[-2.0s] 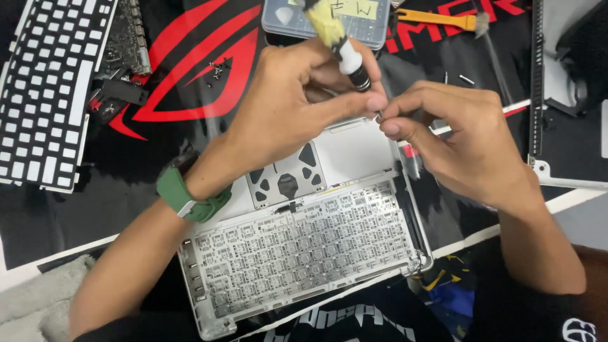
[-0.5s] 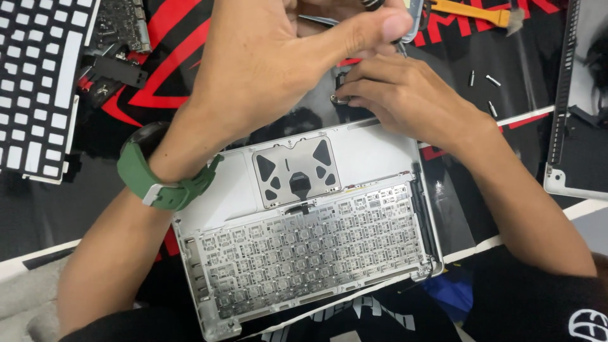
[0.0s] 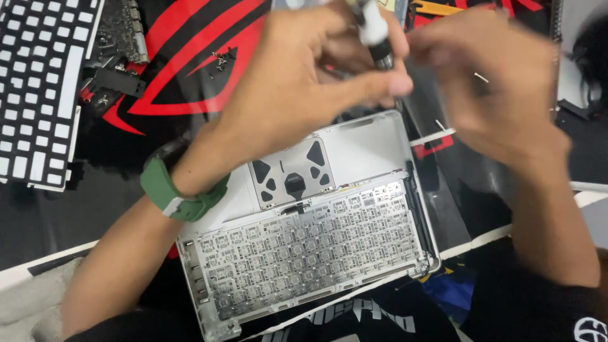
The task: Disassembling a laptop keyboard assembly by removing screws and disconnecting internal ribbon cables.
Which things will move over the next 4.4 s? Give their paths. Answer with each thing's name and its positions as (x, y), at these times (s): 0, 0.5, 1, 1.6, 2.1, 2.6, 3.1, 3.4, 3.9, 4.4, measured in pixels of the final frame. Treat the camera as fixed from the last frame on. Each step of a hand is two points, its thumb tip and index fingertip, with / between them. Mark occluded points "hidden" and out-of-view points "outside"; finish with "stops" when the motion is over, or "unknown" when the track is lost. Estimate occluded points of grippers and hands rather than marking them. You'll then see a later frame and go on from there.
precision screwdriver with yellow tape label: (369, 17) (492, 167) (532, 179) (474, 163) (469, 167) (437, 195) (419, 195) (422, 194) (418, 183) (420, 177)
left hand: (412, 90)/(406, 55) (440, 228)/(454, 186) (401, 193)/(402, 177) (374, 187)/(382, 176) (375, 191)/(384, 176) (393, 201)/(415, 189) (400, 203)/(382, 187) (403, 195)/(393, 188) (395, 190)/(385, 185) (398, 195)/(393, 186)
right hand: (439, 43)/(415, 53) (455, 193)/(540, 89) (496, 181)/outside (444, 166)/(532, 124) (441, 164)/(523, 130) (409, 199)/(435, 184) (418, 202)/(387, 177) (425, 208)/(415, 171) (448, 193)/(436, 200) (426, 189)/(415, 186)

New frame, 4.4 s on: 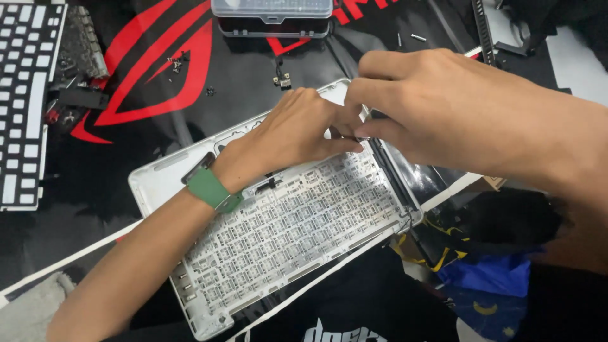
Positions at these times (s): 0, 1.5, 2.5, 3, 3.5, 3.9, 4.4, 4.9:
precision screwdriver with yellow tape label: (363, 112) (251, 15) (469, 106) (520, 159) (546, 158) (556, 157) (449, 221) (557, 121)
thin black cable: hidden hidden hidden hidden hidden hidden (423, 181) (385, 108)
left hand: (360, 149)/(353, 142) (273, 29)/(264, 27) (381, 172)/(350, 168) (346, 163)/(362, 167) (406, 202)/(394, 185) (425, 224)/(418, 205) (470, 204)/(457, 192) (418, 98)/(418, 87)
right hand: (371, 123)/(360, 123) (301, 58)/(299, 77) (444, 119)/(448, 107) (499, 166)/(494, 158) (535, 162)/(522, 154) (549, 165)/(535, 155) (429, 243)/(428, 206) (515, 105)/(505, 91)

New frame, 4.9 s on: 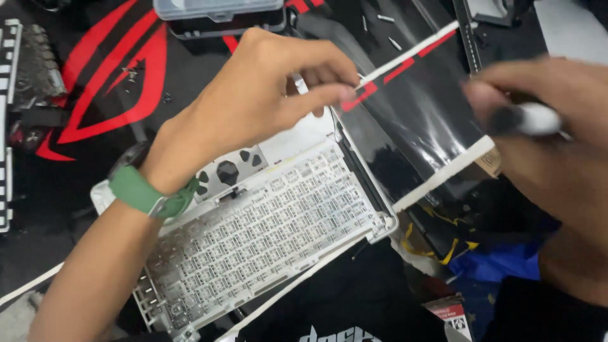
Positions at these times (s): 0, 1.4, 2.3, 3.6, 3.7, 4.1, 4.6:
precision screwdriver with yellow tape label: (527, 120) hidden (441, 198) (541, 242) (543, 271) (521, 247) (469, 233)
silver laptop top case with keyboard backplate: (249, 209) (249, 209) (243, 210) (233, 202) stops
thin black cable: (334, 112) (288, 110) stops
left hand: (356, 102)/(356, 90) (345, 263)/(341, 236) (394, 204)/(380, 205) (328, 195)/(335, 210) (332, 199)/(358, 203) (332, 210)/(365, 207) (336, 215)/(361, 211)

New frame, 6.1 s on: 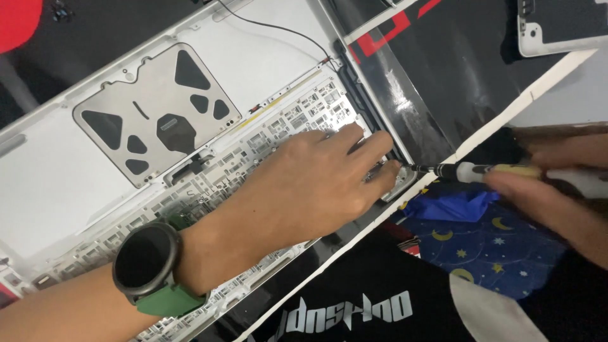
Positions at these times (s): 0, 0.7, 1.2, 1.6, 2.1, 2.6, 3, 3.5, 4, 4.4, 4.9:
precision screwdriver with yellow tape label: (518, 173) (501, 162) (495, 154) (489, 146) (479, 131) outside hidden hidden outside outside outside
left hand: (342, 168)/(382, 162) (347, 167)/(382, 162) (433, 184)/(446, 156) (440, 184)/(448, 161) (463, 180)/(470, 146) (349, 93)/(295, 120) outside unknown
right hand: (513, 193)/(509, 173) (475, 215)/(484, 143) unknown

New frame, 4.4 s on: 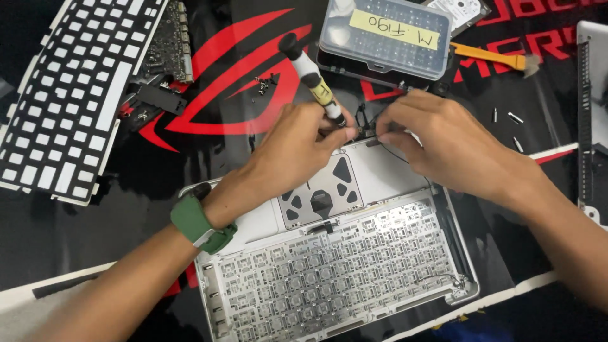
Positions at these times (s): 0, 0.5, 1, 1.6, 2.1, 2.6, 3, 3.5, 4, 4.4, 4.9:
precision screwdriver with yellow tape label: (319, 90) (306, 81) (307, 79) (308, 68) (504, 257) (578, 303) (571, 301) (568, 306) (569, 315) (569, 315) (551, 338)
left hand: (355, 131)/(355, 135) (345, 121)/(342, 124) (341, 120)/(338, 122) (345, 113)/(341, 111) (445, 283)/(441, 263) (434, 277)/(437, 277) (449, 276)/(437, 277) stops
right hand: (386, 138)/(383, 136) (380, 120)/(378, 113) (361, 126)/(354, 119) (396, 88)/(396, 82) (472, 276)/(547, 202) (542, 304)/(598, 266) (533, 303)/(577, 268) (528, 314)/(543, 292) (530, 318)/(544, 305) (530, 314)/(551, 315) outside/(563, 317)

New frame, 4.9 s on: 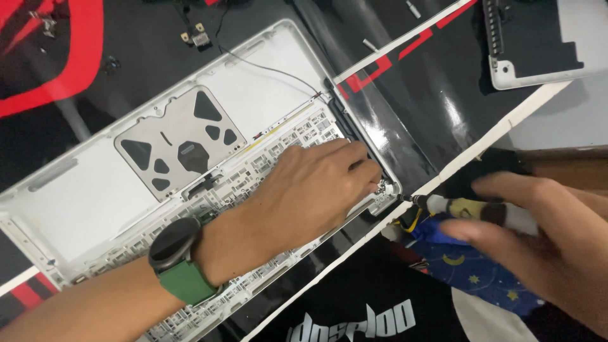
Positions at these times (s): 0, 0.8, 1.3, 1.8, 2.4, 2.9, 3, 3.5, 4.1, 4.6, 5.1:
precision screwdriver with yellow tape label: (470, 209) (457, 210) (470, 191) (480, 191) (456, 200) (304, 126) (282, 134) (88, 189) (88, 146) (91, 148) (318, 138)
left hand: (369, 183)/(356, 185) (405, 214)/(418, 185) (420, 215)/(403, 189) (412, 211)/(414, 202) (418, 207)/(412, 196) (392, 175)/(390, 153) (377, 178)/(375, 159) (232, 206)/(217, 192) (195, 170)/(211, 156) (197, 169)/(211, 156) (346, 218)/(336, 196)
right hand: (450, 245)/(479, 183) (436, 234)/(478, 209) (458, 234)/(429, 188) (457, 228)/(445, 203) (467, 209)/(437, 178) (394, 191)/(385, 163) (377, 188)/(370, 168) (287, 155)/(277, 148) (226, 9)/(209, 23) (226, 8)/(208, 21) (305, 195)/(294, 153)

